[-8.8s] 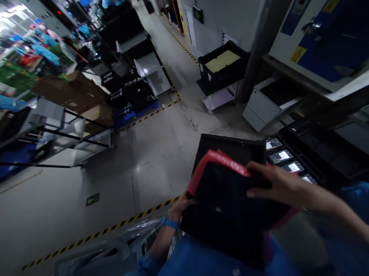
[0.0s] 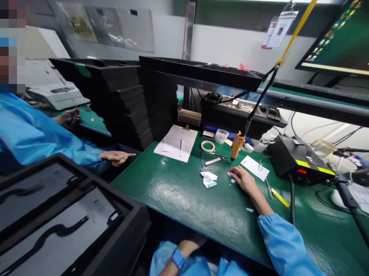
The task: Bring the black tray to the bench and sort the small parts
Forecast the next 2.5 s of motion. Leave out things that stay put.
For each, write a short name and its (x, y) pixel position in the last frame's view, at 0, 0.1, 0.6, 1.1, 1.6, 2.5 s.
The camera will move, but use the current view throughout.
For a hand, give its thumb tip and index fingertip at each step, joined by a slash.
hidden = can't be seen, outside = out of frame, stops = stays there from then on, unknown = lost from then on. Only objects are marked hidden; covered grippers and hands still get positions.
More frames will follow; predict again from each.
right hand: (228, 174)/(228, 174) (228, 174)/(228, 175) (228, 171)/(229, 175) (227, 175)/(228, 177) (230, 176)/(231, 181) (229, 188)/(228, 195)

